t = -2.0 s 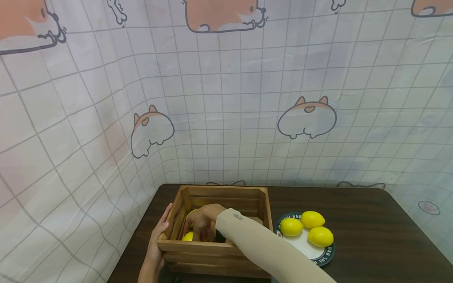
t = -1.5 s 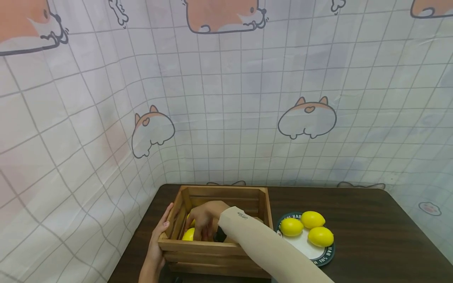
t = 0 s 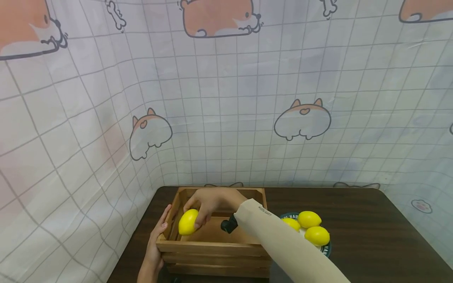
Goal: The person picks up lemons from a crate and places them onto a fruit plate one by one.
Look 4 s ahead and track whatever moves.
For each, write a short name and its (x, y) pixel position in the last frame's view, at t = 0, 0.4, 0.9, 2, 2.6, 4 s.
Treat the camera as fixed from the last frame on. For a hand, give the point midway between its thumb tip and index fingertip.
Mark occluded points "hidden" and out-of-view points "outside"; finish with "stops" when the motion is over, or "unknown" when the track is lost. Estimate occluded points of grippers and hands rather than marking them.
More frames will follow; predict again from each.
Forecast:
yellow lemon: (188, 222) (195, 218) (207, 213) (242, 200) (260, 203) (291, 224)
right hand: (191, 217) (197, 215) (209, 212) (241, 198) (261, 200) (291, 221)

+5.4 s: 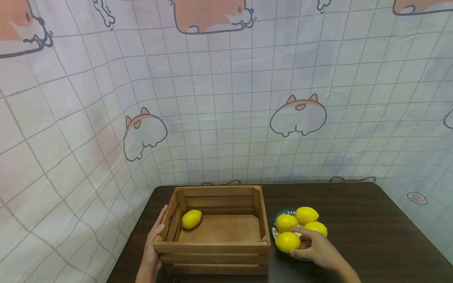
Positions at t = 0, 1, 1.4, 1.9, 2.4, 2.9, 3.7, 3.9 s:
right hand: (286, 236) (290, 234) (295, 232) (297, 229) (291, 222) (282, 216) (241, 198) (229, 195)

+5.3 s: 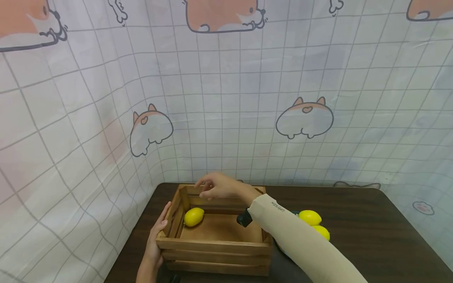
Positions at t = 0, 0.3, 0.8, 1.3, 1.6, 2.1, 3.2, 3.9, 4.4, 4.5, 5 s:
yellow lemon: (194, 217) (194, 217) (194, 217) (194, 218) (193, 218) (192, 221) (193, 225) (194, 226) (192, 223) (192, 220) (198, 211)
right hand: (198, 190) (196, 194) (193, 203) (193, 210) (195, 212) (194, 216) (194, 220) (194, 221) (194, 219) (194, 217) (198, 209)

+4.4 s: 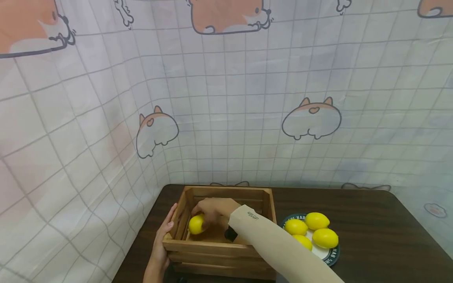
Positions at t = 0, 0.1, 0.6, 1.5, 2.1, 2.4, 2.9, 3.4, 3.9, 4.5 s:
yellow lemon: (197, 224) (197, 222) (203, 212) (229, 197) (256, 194) (274, 194) (296, 213) (315, 233) (322, 248) (323, 256)
right hand: (199, 220) (199, 219) (204, 211) (228, 196) (254, 191) (271, 192) (294, 209) (312, 228) (319, 242) (319, 251)

